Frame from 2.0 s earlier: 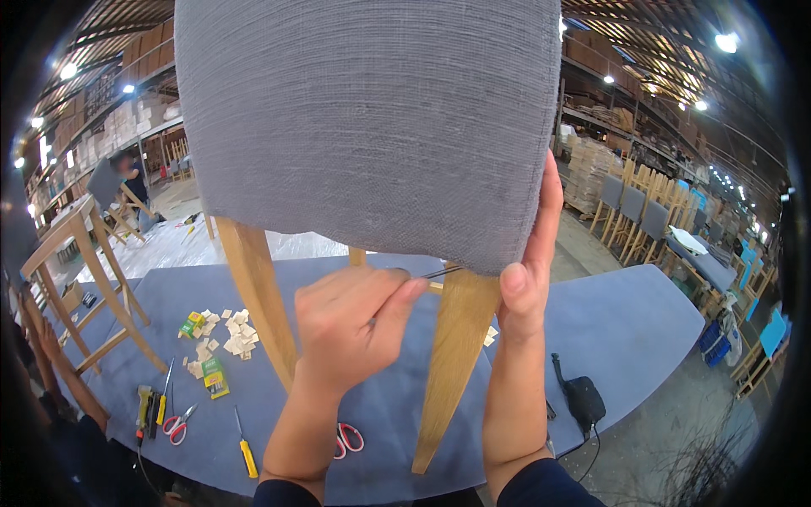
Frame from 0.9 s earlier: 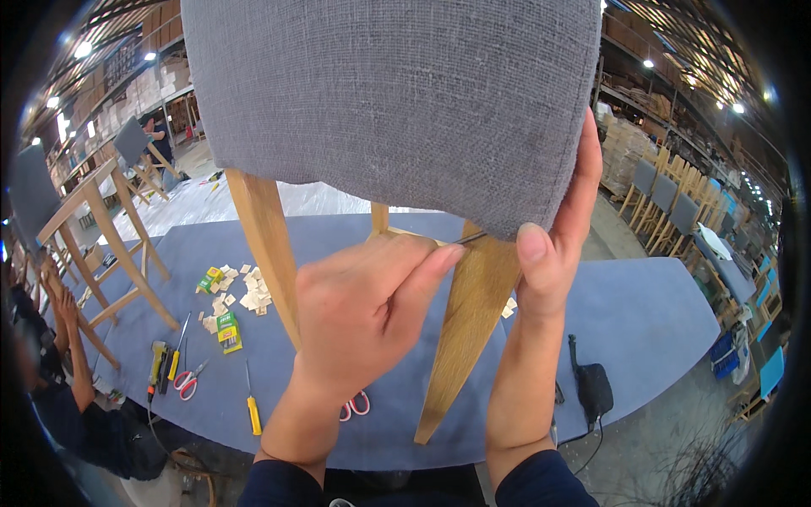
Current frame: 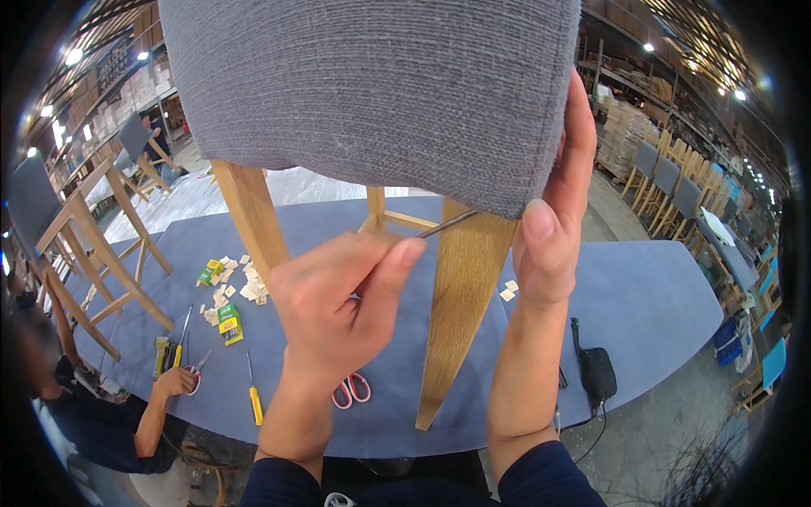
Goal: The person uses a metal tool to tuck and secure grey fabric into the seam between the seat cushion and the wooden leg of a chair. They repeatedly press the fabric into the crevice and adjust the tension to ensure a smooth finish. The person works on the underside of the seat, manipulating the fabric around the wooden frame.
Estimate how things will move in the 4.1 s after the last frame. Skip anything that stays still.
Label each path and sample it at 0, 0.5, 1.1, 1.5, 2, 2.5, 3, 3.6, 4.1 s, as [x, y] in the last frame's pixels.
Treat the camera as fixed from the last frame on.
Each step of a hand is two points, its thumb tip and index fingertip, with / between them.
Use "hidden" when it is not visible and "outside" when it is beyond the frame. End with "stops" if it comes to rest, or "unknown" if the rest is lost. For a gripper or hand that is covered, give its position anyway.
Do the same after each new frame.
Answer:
wooden chair with grey fabric backrest: [374, 155] [368, 154] [362, 152] [366, 150] [360, 147] stops
thin metal tucking tool: [428, 232] [432, 230] [437, 230] [445, 216] [432, 234] [440, 223] [438, 230] [428, 226] [434, 228]
left hand: [408, 239]/[396, 254] [415, 240]/[401, 253] [422, 238]/[413, 242] [431, 220]/[420, 231] [415, 238]/[400, 255] [432, 230]/[417, 239] [432, 232]/[411, 251] [418, 229]/[393, 249] [426, 229]/[403, 249]
right hand: [525, 215]/[560, 73] [553, 207]/[559, 71] [563, 203]/[560, 79] [539, 208]/[561, 81] [485, 212]/[555, 84] [494, 212]/[561, 86] [524, 220]/[553, 87] [508, 216]/[542, 85] [503, 214]/[550, 88]

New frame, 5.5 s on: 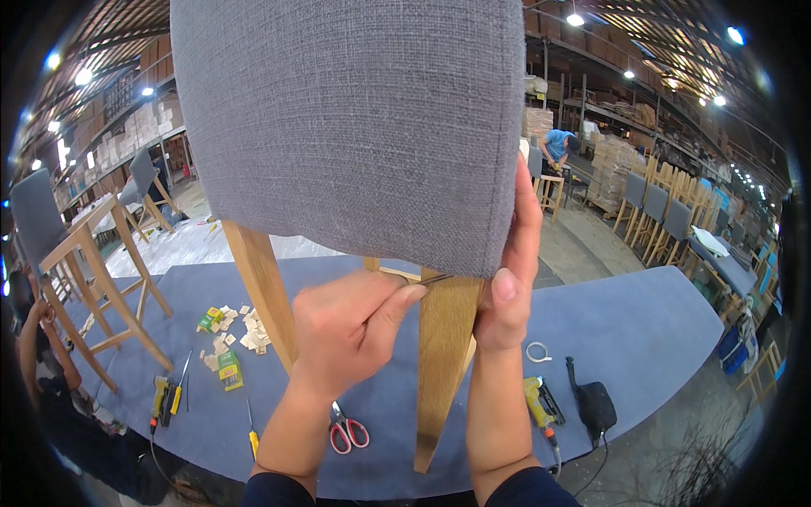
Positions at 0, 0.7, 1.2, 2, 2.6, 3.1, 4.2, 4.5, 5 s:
wooden chair with grey fabric backrest: [357, 222] [359, 222] [356, 221] [366, 216] [368, 214] [372, 203] [380, 211] stops
thin metal tucking tool: [422, 283] [426, 286] [426, 281] [433, 283] [326, 400] [299, 427] [308, 420] [310, 418] [276, 422]
left hand: [416, 285]/[399, 298] [416, 290]/[401, 309] [420, 285]/[407, 300] [418, 291]/[406, 308] [280, 342]/[291, 342] [285, 431]/[285, 422] [268, 438]/[254, 429] [321, 433]/[312, 429] [291, 440]/[291, 443]
right hand: [508, 286]/[516, 161] [467, 275]/[512, 158] [474, 276]/[510, 158] [485, 275]/[520, 161] [488, 278]/[530, 165] [511, 263]/[540, 174] [559, 372]/[572, 314] [404, 487]/[395, 473] [397, 457]/[385, 441]

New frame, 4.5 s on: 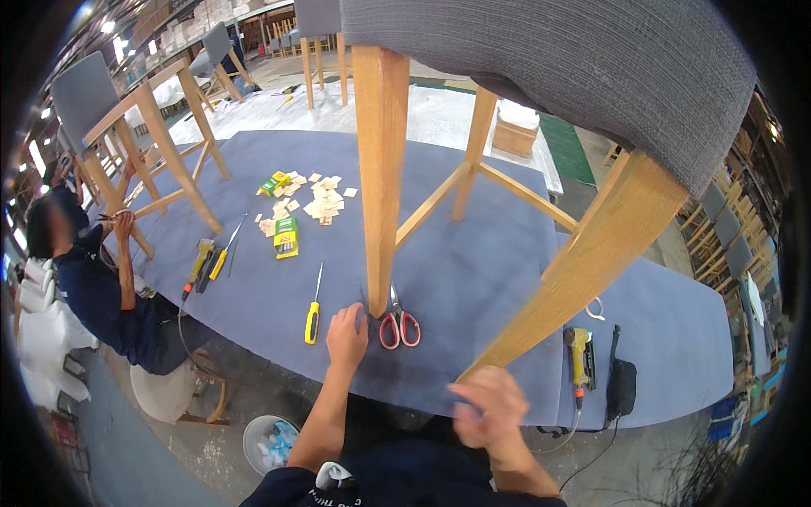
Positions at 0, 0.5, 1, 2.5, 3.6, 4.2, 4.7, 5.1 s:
wooden chair with grey fabric backrest: [520, 101] [520, 101] [520, 101] [516, 105] [536, 105] [542, 103] [545, 110] [498, 91]
thin metal tucking tool: [364, 302] [329, 300] [602, 343] [666, 227] [658, 227] [652, 228] [640, 234] [592, 228]
left hand: [370, 321]/[361, 314] [338, 322]/[337, 326] [555, 384]/[562, 376] [605, 107]/[657, 181] [647, 148]/[652, 193] [628, 140]/[643, 174] [647, 152]/[636, 184] [445, 74]/[540, 111]
right hand: [465, 406]/[461, 387] [454, 368]/[450, 346] [576, 365]/[590, 349] [665, 243]/[668, 243] [658, 242]/[654, 248] [654, 237]/[643, 242] [639, 245]/[636, 248] [595, 234]/[596, 234]

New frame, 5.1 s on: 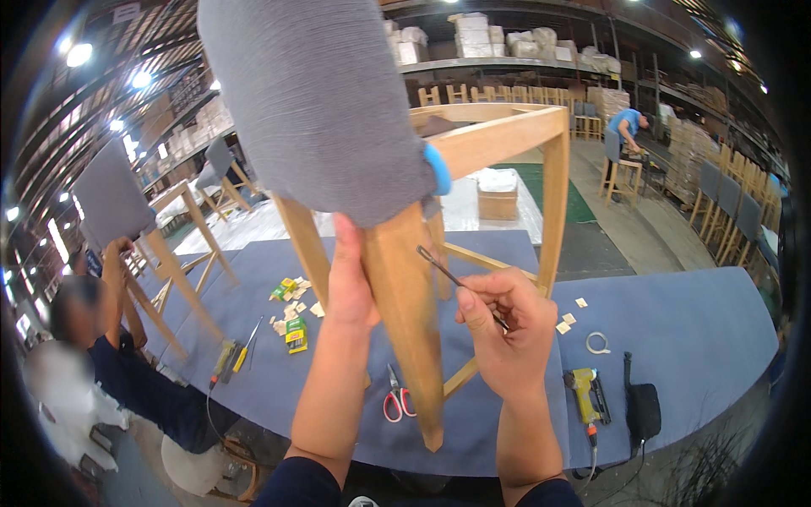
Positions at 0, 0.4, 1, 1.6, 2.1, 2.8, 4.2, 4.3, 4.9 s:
thin metal tucking tool: [460, 285] [444, 268] [518, 305] [453, 276] [448, 269] [434, 255] [424, 243] [423, 241] [444, 253]
left hand: [307, 219]/[403, 207] [367, 244]/[396, 234] [374, 248]/[400, 259] [339, 251]/[395, 227] [396, 157]/[262, 90] [361, 215]/[315, 195] [351, 235]/[307, 184] [353, 235]/[305, 185] [371, 239]/[314, 188]
right hand: [463, 290]/[468, 289] [447, 271]/[456, 279] [523, 280]/[521, 281] [466, 283]/[469, 276] [452, 277]/[460, 285] [437, 265]/[451, 276] [431, 244]/[449, 261] [431, 243]/[448, 259] [445, 259]/[461, 275]

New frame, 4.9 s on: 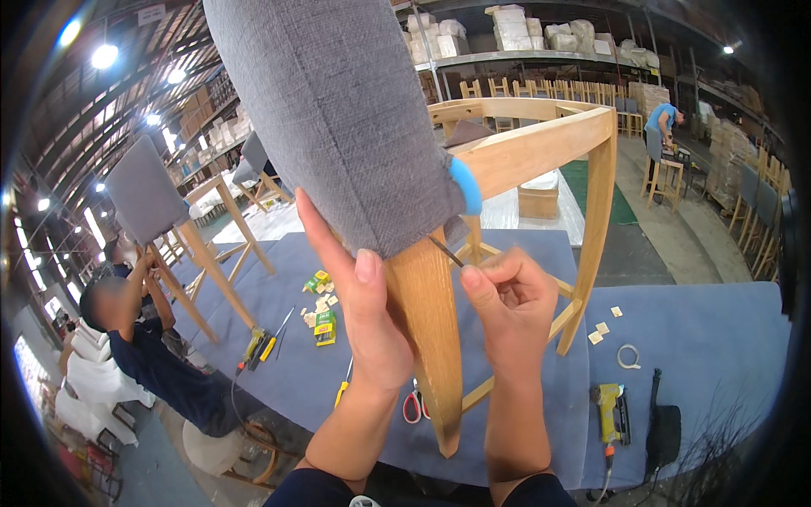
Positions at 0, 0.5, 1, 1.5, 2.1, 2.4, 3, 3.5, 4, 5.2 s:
wooden chair with grey fabric backrest: [405, 209] [403, 205] [396, 212] [376, 203] [358, 204] [358, 203] [361, 204] [358, 205] [371, 205] [409, 202]
thin metal tucking tool: [459, 262] [456, 243] [469, 251] [489, 313] [450, 296] [446, 298] [443, 293] [455, 299] [460, 297] [481, 377]
left hand: [364, 250]/[321, 190] [330, 257]/[318, 185] [352, 257]/[311, 195] [361, 235]/[408, 207] [385, 227]/[470, 228] [388, 229]/[464, 230] [374, 240]/[474, 229] [375, 242]/[465, 228] [417, 263]/[417, 231] [480, 378]/[487, 374]
right hand: [458, 269]/[476, 287] [455, 242]/[471, 261] [471, 257]/[482, 274] [493, 329]/[492, 315] [452, 314]/[461, 320] [449, 314]/[459, 320] [444, 307]/[454, 310] [455, 318]/[465, 320] [461, 322]/[477, 318] unknown

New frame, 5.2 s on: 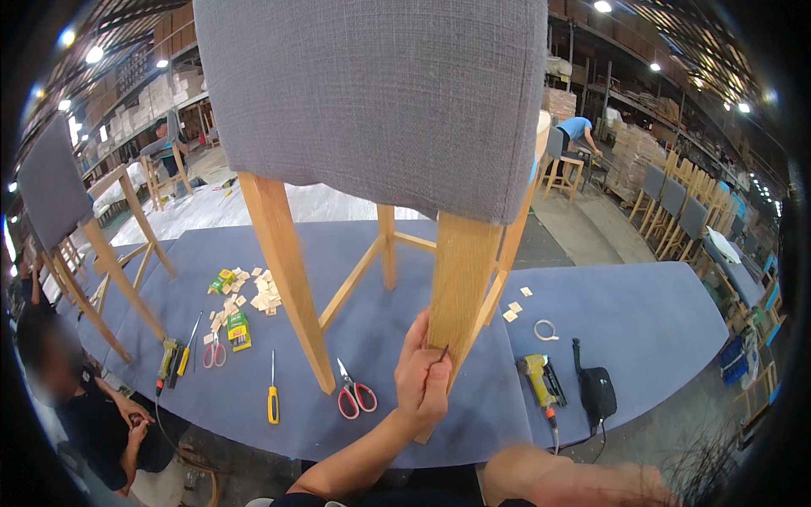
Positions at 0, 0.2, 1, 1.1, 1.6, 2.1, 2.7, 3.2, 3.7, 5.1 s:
thin metal tucking tool: [442, 355] [422, 343] [427, 253] [428, 243] [431, 235] [431, 235] [425, 233] [429, 240] [426, 233] [432, 230]
left hand: [443, 356]/[447, 351] [420, 354]/[433, 351] [422, 260]/[420, 262] [427, 250]/[419, 256] [430, 236]/[417, 246] [426, 237]/[414, 249] [423, 235]/[410, 250] [425, 239]/[409, 254] [423, 235]/[411, 246] [431, 229]/[419, 239]
right hand: outside/[648, 502] [619, 499]/[668, 488] [613, 341]/[660, 277] [545, 258]/[593, 197] [511, 202]/[542, 136] [509, 208]/[537, 139] [507, 200]/[552, 142] [505, 206]/[545, 144] [507, 207]/[541, 143] [494, 209]/[538, 144]

